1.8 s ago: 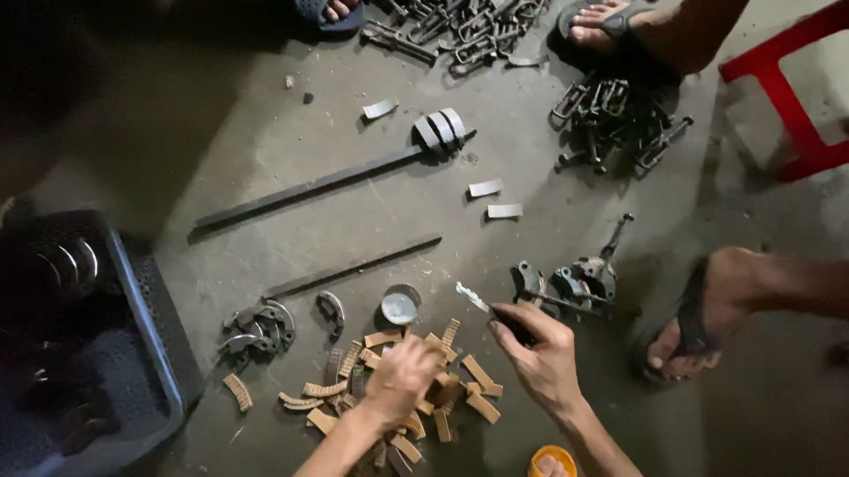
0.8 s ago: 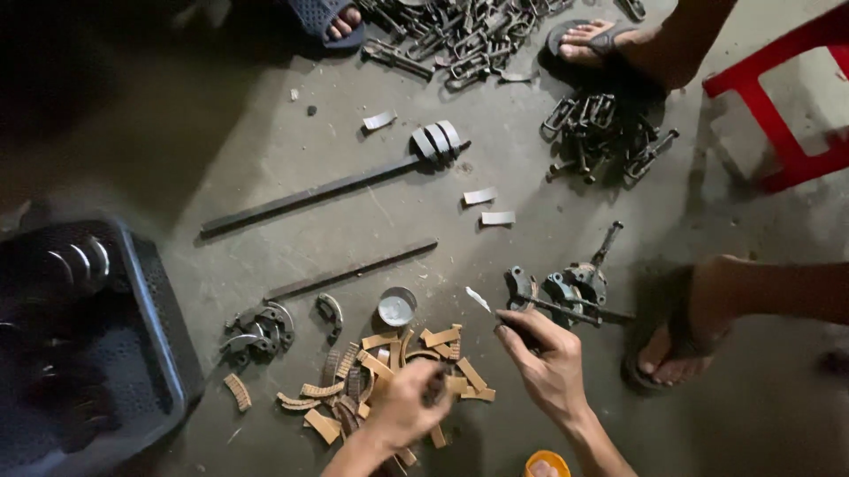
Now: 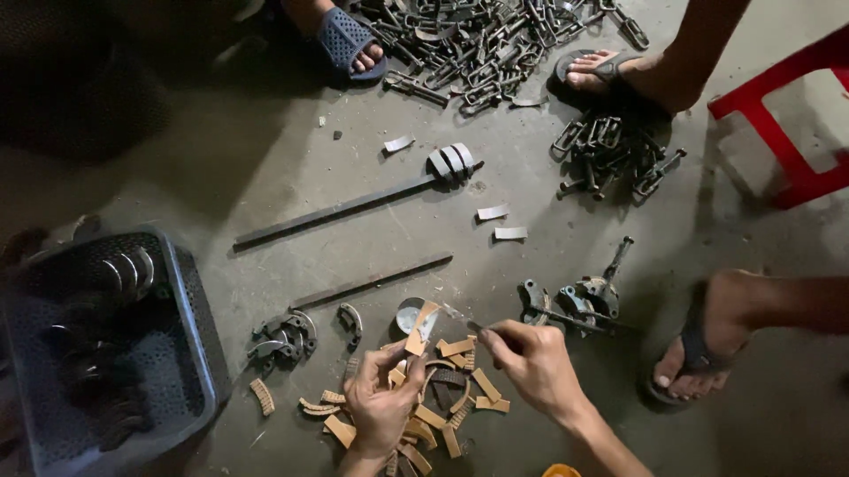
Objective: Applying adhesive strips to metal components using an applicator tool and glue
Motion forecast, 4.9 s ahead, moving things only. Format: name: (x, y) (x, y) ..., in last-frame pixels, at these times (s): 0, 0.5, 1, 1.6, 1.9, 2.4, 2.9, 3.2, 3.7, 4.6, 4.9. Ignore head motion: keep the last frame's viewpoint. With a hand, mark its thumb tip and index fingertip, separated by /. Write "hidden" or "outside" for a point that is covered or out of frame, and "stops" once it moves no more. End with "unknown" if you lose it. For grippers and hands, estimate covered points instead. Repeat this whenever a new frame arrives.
black-handled glue applicator: (475, 326) (470, 328) (449, 329) (466, 294) (443, 342) (452, 343) (495, 291) (498, 377) (496, 354) (447, 333) (444, 329)
curved tan lining strip: (422, 327) (430, 335) (433, 374) (432, 327) (423, 320) (421, 324) (398, 307) (362, 133) (389, 138) stops
small round glue tin: (411, 315) (411, 315) (411, 315) (411, 315) (411, 315) (411, 315) (411, 315) (411, 315) (411, 315) (414, 336) (417, 338)
left hand: (423, 363)/(406, 353) (431, 366)/(412, 360) (424, 345)/(436, 322) (428, 353)/(416, 335) (422, 350)/(403, 337) (419, 352)/(402, 344) (391, 328)/(377, 314) (355, 150)/(345, 144) (362, 185)/(360, 175) (406, 357)/(415, 307) (408, 360)/(419, 313)
right hand: (482, 343)/(476, 345) (474, 339)/(470, 335) (455, 344)/(443, 326) (471, 311)/(460, 307) (451, 345)/(446, 356) (459, 351)/(453, 346) (500, 306)/(491, 311) (508, 389)/(506, 389) (503, 368)/(501, 356) (457, 339)/(467, 345) (457, 343)/(463, 347)

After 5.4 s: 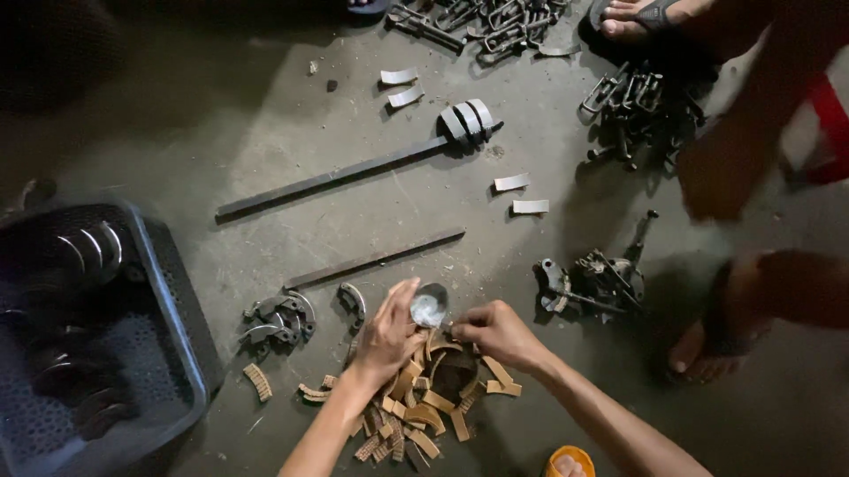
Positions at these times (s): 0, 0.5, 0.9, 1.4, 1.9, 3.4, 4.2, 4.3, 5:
black-handled glue applicator: (450, 325) (450, 307) (442, 304) (447, 304) (449, 305) (457, 342) (459, 331) (460, 329) (487, 300)
small round glue tin: (428, 306) (412, 292) stops
curved metal clutch shoe: (353, 302) (353, 302) (353, 302) (335, 306) (373, 307) (412, 326) (418, 335) (419, 339) (424, 343)
left hand: (425, 326)/(418, 276) (392, 342)/(372, 304) (338, 377)/(326, 360) (344, 329)/(339, 311) (387, 331)/(382, 313) (428, 363)/(427, 344) (427, 371)/(429, 343) (426, 374)/(429, 346) (425, 380)/(428, 356)
right hand: (454, 333)/(464, 345) (448, 319)/(454, 309) (451, 316)/(450, 299) (454, 318)/(449, 292) (449, 316)/(444, 293) (463, 352)/(458, 347) (463, 339)/(459, 339) (464, 338)/(460, 337) (493, 315)/(482, 313)

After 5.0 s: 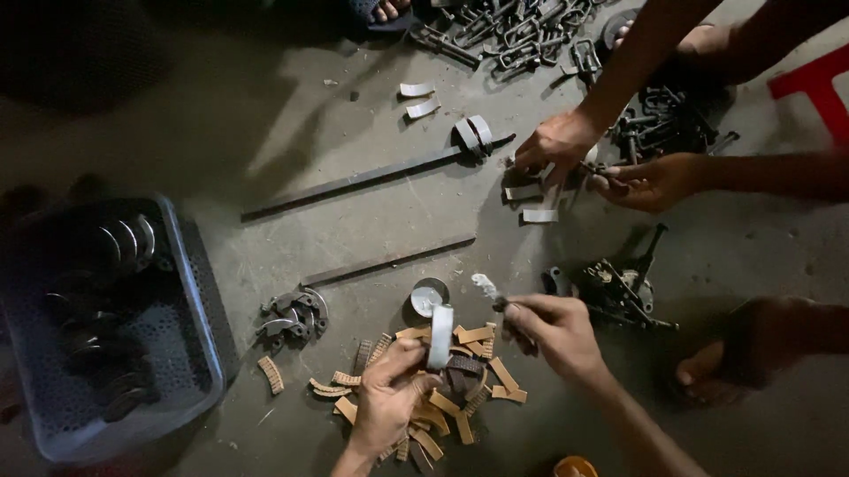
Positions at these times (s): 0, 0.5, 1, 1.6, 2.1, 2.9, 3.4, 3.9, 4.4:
black-handled glue applicator: (501, 303) (497, 297) (454, 349) (459, 348) (471, 333) (472, 344) (516, 319) (534, 354) (502, 313)
curved metal clutch shoe: (440, 337) (428, 336) (431, 328) (428, 327) (438, 340) (442, 326) (432, 175) (456, 132) (459, 141)
left hand: (438, 377)/(443, 354) (431, 376)/(433, 348) (439, 369)/(438, 341) (437, 365)/(435, 343) (438, 380)/(439, 354) (438, 366)/(441, 341) (429, 207)/(424, 195) (454, 165)/(453, 163) (373, 264)/(374, 253)
right hand: (507, 318)/(496, 316) (497, 313)/(491, 299) (462, 361)/(456, 359) (473, 362)/(466, 355) (477, 340)/(474, 339) (488, 342)/(481, 325) (519, 341)/(517, 326) (536, 377)/(536, 357) (502, 330)/(500, 312)

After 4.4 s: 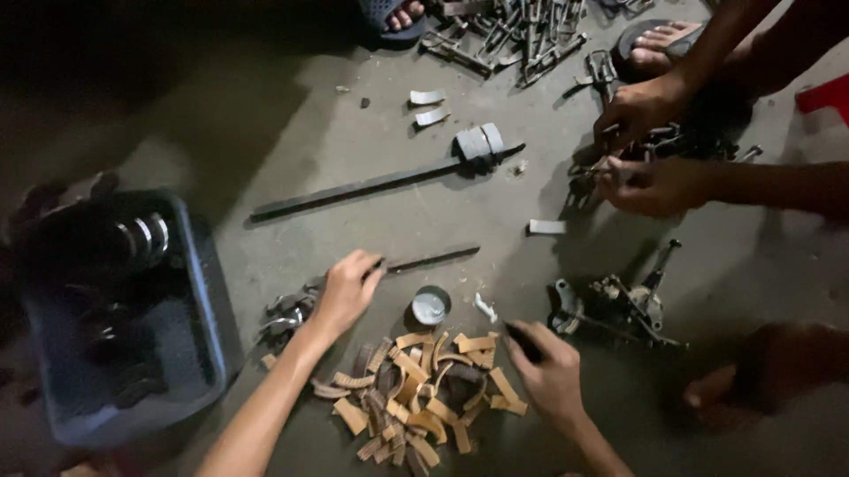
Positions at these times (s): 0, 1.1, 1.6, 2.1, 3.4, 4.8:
black-handled glue applicator: (508, 329) (490, 345) (493, 343) (498, 344) (498, 346) (480, 347)
left hand: (380, 272)/(382, 260) (411, 420)/(414, 388) (395, 388)/(392, 372) (424, 414)/(422, 374) (459, 422)/(475, 402) (366, 410)/(360, 392)
right hand: (507, 346)/(506, 327) (489, 359)/(490, 341) (495, 359)/(493, 339) (500, 361)/(496, 340) (499, 362)/(496, 342) (482, 364)/(479, 349)

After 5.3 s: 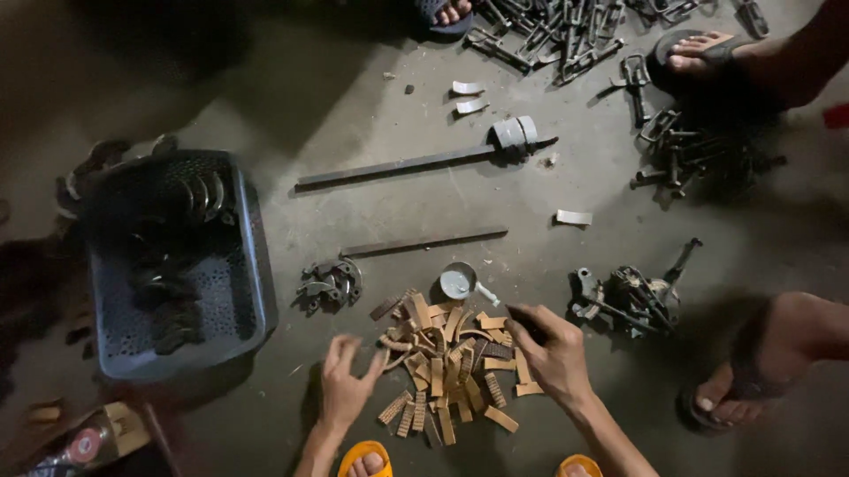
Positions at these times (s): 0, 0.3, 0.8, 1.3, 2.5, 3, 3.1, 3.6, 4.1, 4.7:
black-handled glue applicator: (509, 310) (506, 308) (506, 311) (512, 311) (504, 305) (497, 304) (496, 305) (525, 291) (528, 330) (508, 333)
curved metal clutch shoe: hidden hidden hidden hidden hidden (314, 306) (312, 295) (387, 344) (468, 319) (470, 321)
left hand: (383, 357)/(370, 342) (423, 327)/(412, 298) (432, 360)/(420, 331) (430, 365)/(437, 357) (360, 360)/(353, 338) (341, 308)/(325, 308) (341, 295)/(327, 302) (368, 339)/(391, 333) (470, 366)/(470, 351) (468, 372)/(474, 350)
right hand: (510, 325)/(509, 309) (509, 324)/(506, 310) (504, 323)/(501, 306) (512, 322)/(511, 311) (506, 318)/(505, 304) (500, 317)/(499, 303) (499, 316)/(497, 303) (527, 307)/(529, 283) (538, 340)/(525, 344) (516, 348)/(508, 347)

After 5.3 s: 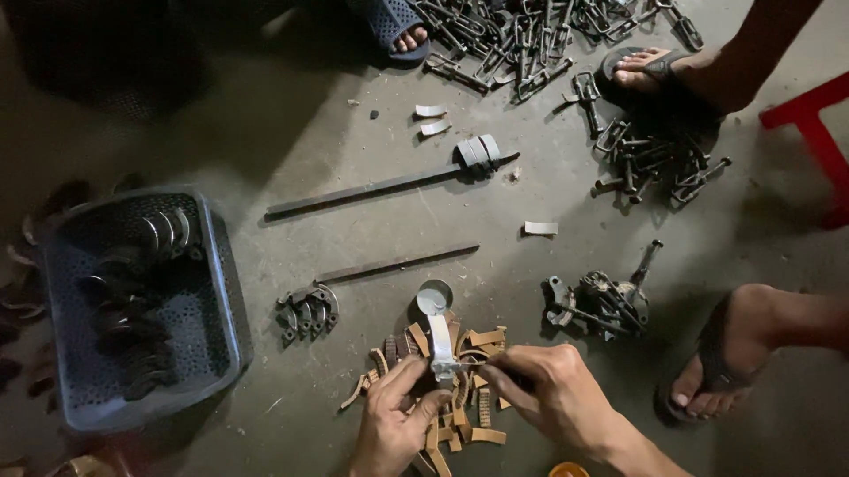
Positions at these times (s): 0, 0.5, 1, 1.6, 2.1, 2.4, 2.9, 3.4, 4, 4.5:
black-handled glue applicator: (475, 367) (488, 355) (498, 345) (530, 308) (527, 342) (512, 327) (470, 315) (473, 322) (464, 344) (466, 362)
curved metal clutch shoe: (440, 348) (453, 366) (451, 368) (439, 236) (451, 165) stops
curved metal clutch shoe: hidden hidden hidden hidden hidden hidden (311, 295) (370, 323) (428, 337) (428, 341)
left hand: (453, 391)/(444, 380) (442, 409)/(443, 388) (441, 403)/(452, 389) (434, 269)/(440, 262) (453, 189)/(446, 191) (397, 258)/(396, 256) (327, 293)/(310, 306) (368, 357)/(378, 348) (435, 382)/(439, 359) (442, 387)/(438, 375)
right hand: (487, 375)/(485, 376) (493, 362)/(490, 369) (504, 359)/(493, 357) (532, 328)/(531, 307) (533, 356)/(529, 348) (519, 345)/(516, 332) (473, 329)/(472, 313) (481, 337)/(471, 328) (474, 360)/(465, 360) (477, 375)/(475, 373)

